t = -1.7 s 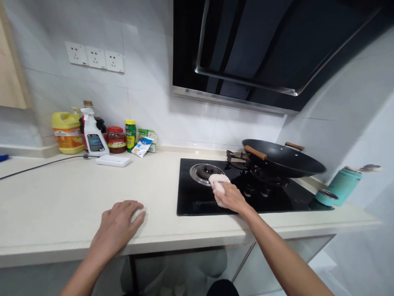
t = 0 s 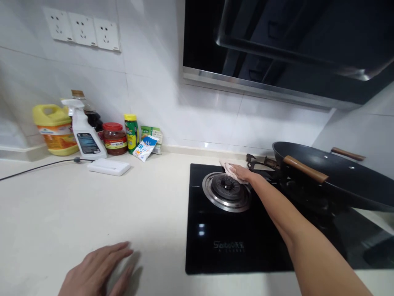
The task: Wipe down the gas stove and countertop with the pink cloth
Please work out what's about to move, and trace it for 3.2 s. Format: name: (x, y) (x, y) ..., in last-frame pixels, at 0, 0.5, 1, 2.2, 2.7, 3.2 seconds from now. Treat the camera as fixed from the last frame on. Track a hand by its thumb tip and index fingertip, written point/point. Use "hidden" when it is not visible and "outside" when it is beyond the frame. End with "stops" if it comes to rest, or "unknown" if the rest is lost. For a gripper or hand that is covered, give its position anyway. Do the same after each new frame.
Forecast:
pink cloth: (232, 171) (251, 188) hidden (215, 168) (232, 184) (260, 210)
right hand: (227, 165)/(228, 164) (241, 191)/(245, 187) unknown

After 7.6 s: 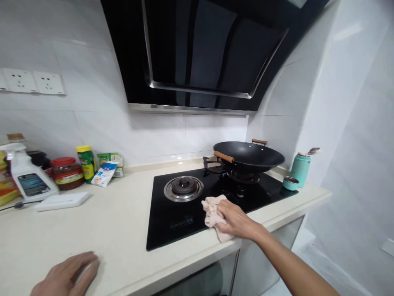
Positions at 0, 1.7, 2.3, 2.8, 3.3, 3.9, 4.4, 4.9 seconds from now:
pink cloth: (216, 215) (246, 186) (239, 210) (227, 184) (231, 193) (250, 208) (164, 247) (205, 234)
right hand: (219, 226)/(220, 220) (243, 182)/(242, 183) (241, 222)/(238, 212) (233, 182)/(235, 175) (235, 196)/(232, 191) (249, 215)/(248, 205) (139, 268)/(145, 240) (206, 251)/(202, 241)

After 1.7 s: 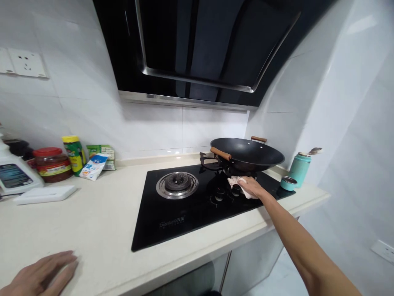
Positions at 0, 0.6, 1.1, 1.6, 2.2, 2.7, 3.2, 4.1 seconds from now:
pink cloth: (241, 185) (232, 210) (222, 182) (226, 192) (244, 208) (149, 249) (195, 235) (219, 231)
right hand: (239, 181)/(237, 181) (235, 223)/(232, 212) (228, 181)/(230, 173) (229, 195)/(227, 189) (243, 216)/(242, 206) (118, 274)/(129, 241) (195, 254)/(191, 243) (208, 245)/(212, 229)

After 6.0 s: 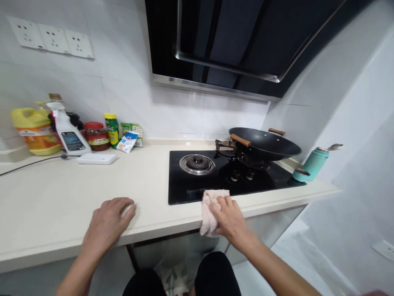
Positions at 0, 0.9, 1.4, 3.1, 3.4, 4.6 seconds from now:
pink cloth: (212, 210) (158, 227) (165, 222) hidden (39, 249) (131, 232)
left hand: (133, 207)/(133, 206) (161, 242)/(169, 212) (162, 244)/(164, 214) unknown
right hand: (217, 225)/(210, 206) (170, 213)/(163, 205) (214, 199)/(212, 194) (213, 205)/(211, 198) (214, 204)/(210, 199) (217, 198)/(211, 198)

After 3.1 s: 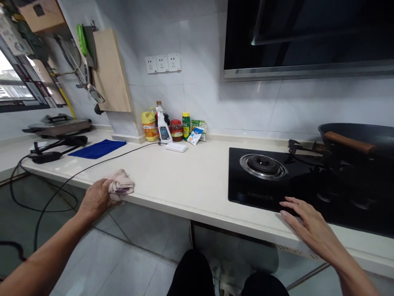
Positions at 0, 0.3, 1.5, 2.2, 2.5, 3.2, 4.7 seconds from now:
pink cloth: hidden (150, 194) (196, 206) (207, 207) (272, 222) (277, 223) outside
right hand: (283, 215)/(279, 205) (284, 215)/(278, 207) (292, 209)/(280, 206) (298, 208)/(281, 204) (318, 215)/(298, 207) (256, 236)/(268, 213) outside

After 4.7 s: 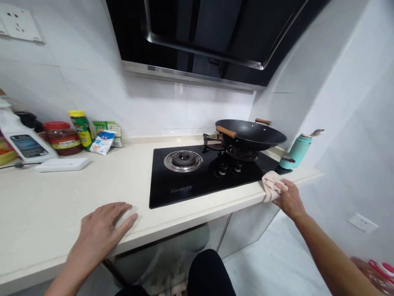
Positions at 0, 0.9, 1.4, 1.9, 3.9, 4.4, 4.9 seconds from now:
pink cloth: (272, 186) (186, 215) (263, 179) (256, 166) (168, 151) (129, 158) (95, 184)
right hand: (270, 196)/(273, 184) (189, 226)/(188, 207) (266, 180)/(268, 175) (251, 166)/(253, 162) (165, 152)/(168, 148) (122, 158)/(124, 153) (74, 194)/(83, 180)

